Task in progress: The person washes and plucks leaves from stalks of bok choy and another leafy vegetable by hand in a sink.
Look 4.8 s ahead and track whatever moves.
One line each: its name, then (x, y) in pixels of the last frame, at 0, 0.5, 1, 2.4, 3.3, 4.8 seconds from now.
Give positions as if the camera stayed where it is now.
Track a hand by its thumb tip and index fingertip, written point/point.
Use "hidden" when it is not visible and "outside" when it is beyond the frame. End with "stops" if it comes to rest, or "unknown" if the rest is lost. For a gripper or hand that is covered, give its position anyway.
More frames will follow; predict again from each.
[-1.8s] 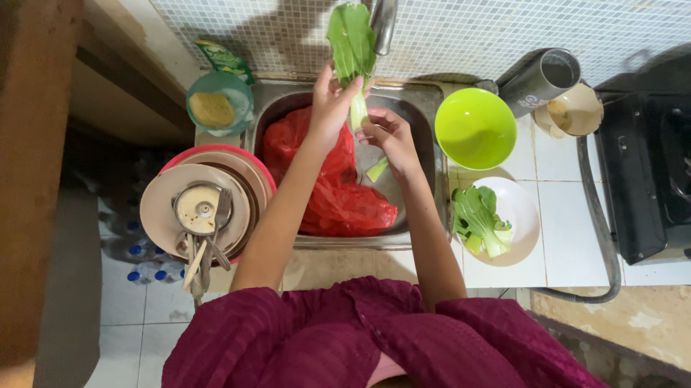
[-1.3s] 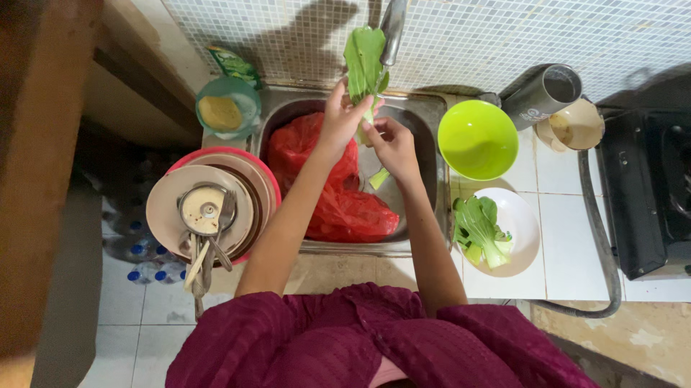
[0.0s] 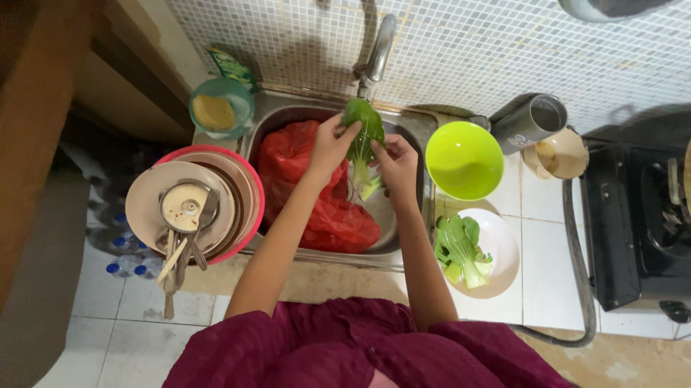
bok choy leaf with pale stalk: (362, 138) (360, 143) (353, 145) (361, 139) (383, 130) (375, 165)
left hand: (358, 124)/(360, 116) (353, 135)/(350, 126) (355, 149)/(364, 150) (357, 152)/(363, 154) (344, 143)/(350, 138) (360, 103)/(383, 121)
right hand: (374, 144)/(376, 143) (364, 124)/(365, 120) (370, 109)/(362, 115) (371, 114)/(367, 113) (415, 129)/(407, 129) (381, 154)/(377, 153)

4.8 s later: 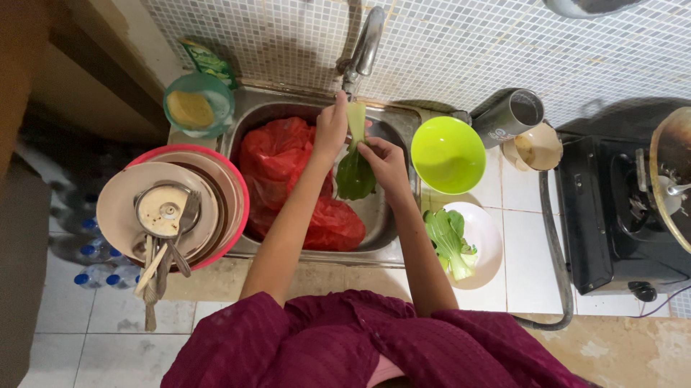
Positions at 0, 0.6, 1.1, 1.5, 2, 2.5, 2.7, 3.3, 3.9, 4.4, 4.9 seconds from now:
bok choy leaf with pale stalk: (355, 157) (352, 159) (354, 160) (355, 161) (352, 162) (348, 162) (351, 163) (350, 162) (350, 166) (341, 169) (344, 164)
left hand: (338, 94)/(362, 113) (334, 95)/(350, 117) (340, 101)/(354, 117) (352, 110)/(356, 119) (340, 107)/(350, 103) (334, 102)/(346, 96) (349, 120)/(352, 110) (344, 116)/(354, 120) (332, 114)/(359, 117) (347, 124)/(358, 123) (341, 116)/(341, 122)

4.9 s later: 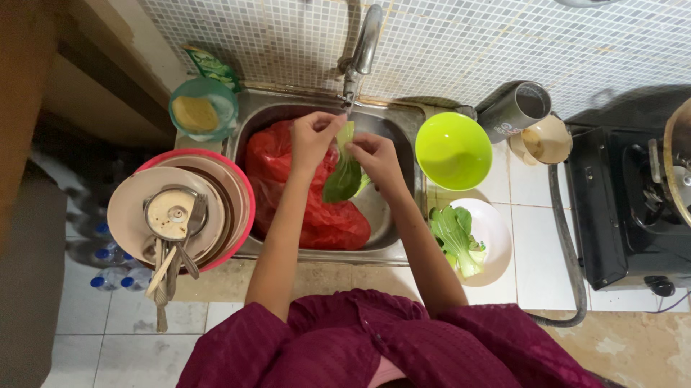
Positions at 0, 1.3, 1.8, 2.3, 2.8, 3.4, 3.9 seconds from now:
bok choy leaf with pale stalk: (345, 166) (350, 141) (356, 132) (351, 140) (343, 135) (353, 144) (351, 136)
left hand: (341, 118)/(341, 123) (329, 141)/(331, 134) (331, 121)/(334, 107) (338, 136)/(340, 128) (343, 130)/(334, 114) (352, 131)/(346, 132) (351, 151)/(351, 144)
right hand: (349, 146)/(345, 143) (386, 114)/(386, 111) (380, 166)/(384, 154) (363, 176)/(361, 157) (356, 187)/(354, 171) (357, 156)/(357, 149) (368, 122)/(358, 129)

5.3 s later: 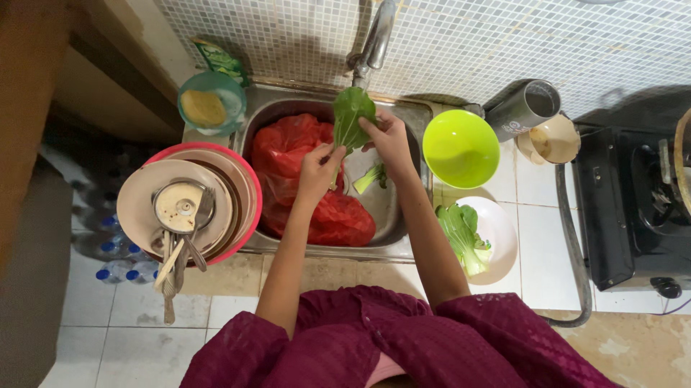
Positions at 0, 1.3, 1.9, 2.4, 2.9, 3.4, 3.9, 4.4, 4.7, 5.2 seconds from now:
bok choy leaf with pale stalk: (350, 128) (349, 136) (374, 111) (378, 117) (388, 118) (369, 155) (360, 164) (362, 164) (361, 161) (364, 168)
left hand: (341, 151)/(345, 157) (344, 157)/(347, 150) (328, 139)/(336, 128) (333, 116)/(334, 105) (343, 108)/(341, 91) (369, 123)/(366, 108) (353, 108)/(356, 120) (350, 110)/(355, 109) (356, 106)/(361, 112) (351, 117)/(359, 117)
right hand: (362, 122)/(359, 113) (359, 137)/(365, 116) (394, 116)/(400, 103) (397, 127)/(401, 114) (401, 137)/(416, 116) (368, 143)/(367, 128) (361, 152)/(358, 144) (362, 152)/(359, 141) (362, 150)/(361, 141) (364, 156)/(365, 142)

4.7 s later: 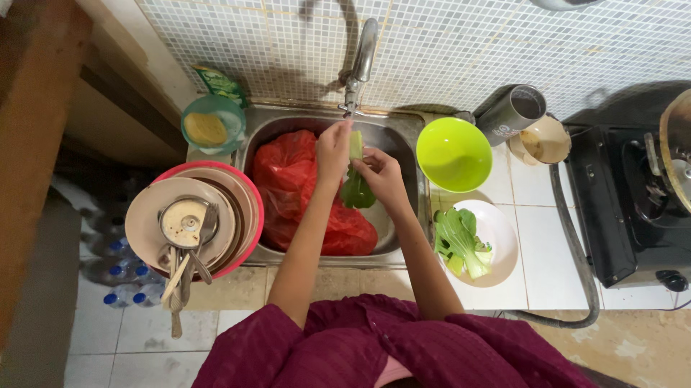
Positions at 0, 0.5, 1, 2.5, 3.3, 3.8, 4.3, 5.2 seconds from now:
bok choy leaf with pale stalk: (356, 175) (360, 181) (358, 179) (348, 176) (331, 177) (337, 175) (345, 172) (345, 169)
left hand: (347, 122)/(352, 128) (344, 133)/(352, 132) (345, 129)/(359, 138) (351, 121)/(358, 136) (335, 159)/(337, 146) (341, 171)/(331, 154) (344, 172)/(337, 166) (346, 167)/(339, 162)
right hand: (356, 164)/(355, 155) (358, 169)/(359, 156) (359, 167)/(357, 159) (350, 161)/(351, 153) (338, 161)/(355, 124) (352, 131)/(348, 127) (353, 128)/(350, 126) (351, 130)/(351, 122)

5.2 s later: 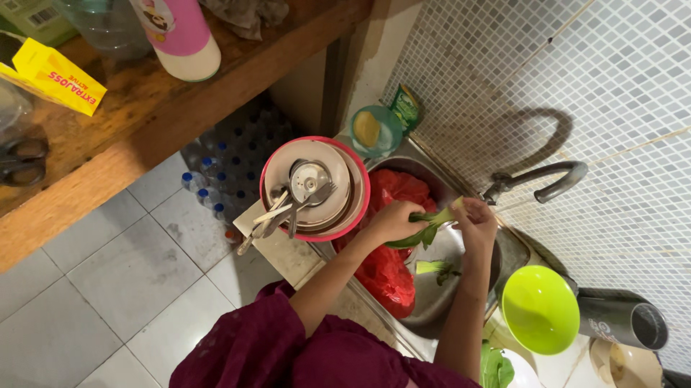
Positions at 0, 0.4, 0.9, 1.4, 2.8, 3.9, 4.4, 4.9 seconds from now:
right hand: (456, 205)/(461, 200) (452, 204)/(460, 198) (464, 201)/(461, 197) (457, 210)/(462, 201) (452, 211)/(464, 202) (443, 206)/(461, 199) (459, 204)/(463, 201) (480, 211)/(467, 209)

